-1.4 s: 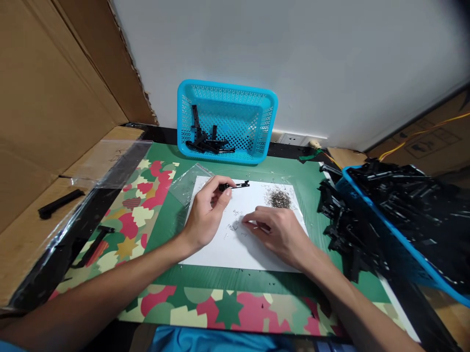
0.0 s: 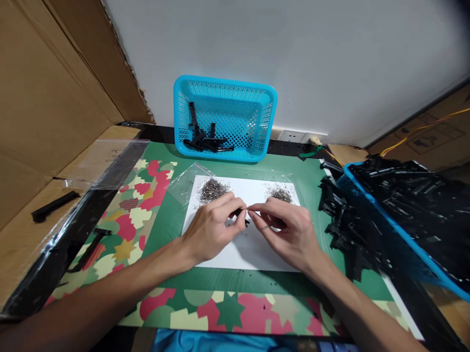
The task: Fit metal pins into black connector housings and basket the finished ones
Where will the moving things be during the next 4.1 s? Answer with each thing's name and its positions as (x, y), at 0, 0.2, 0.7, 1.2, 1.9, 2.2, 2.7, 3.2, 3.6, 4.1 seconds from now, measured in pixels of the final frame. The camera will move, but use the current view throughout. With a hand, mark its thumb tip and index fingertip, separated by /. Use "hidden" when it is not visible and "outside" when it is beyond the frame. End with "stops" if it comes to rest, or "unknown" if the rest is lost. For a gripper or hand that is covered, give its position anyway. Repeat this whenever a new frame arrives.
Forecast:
black plastic connector housing: (242, 216) (243, 212) (237, 189) (240, 192) (242, 195) (245, 197) (249, 198) (242, 201) (247, 200) (249, 217)
left hand: (244, 214)/(246, 217) (241, 210)/(242, 215) (234, 191)/(235, 190) (237, 194)/(240, 195) (236, 196)/(240, 196) (238, 199)/(244, 200) (244, 207)/(254, 203) (242, 205)/(248, 205) (245, 207)/(252, 204) (255, 226)/(252, 219)
right hand: (256, 214)/(248, 214) (256, 211)/(254, 216) (273, 205)/(276, 210) (291, 213)/(292, 216) (276, 214)/(270, 215) (276, 213)/(270, 216) (271, 207)/(273, 214) (247, 201)/(250, 205) (258, 199)/(259, 205) (266, 210)/(267, 217)

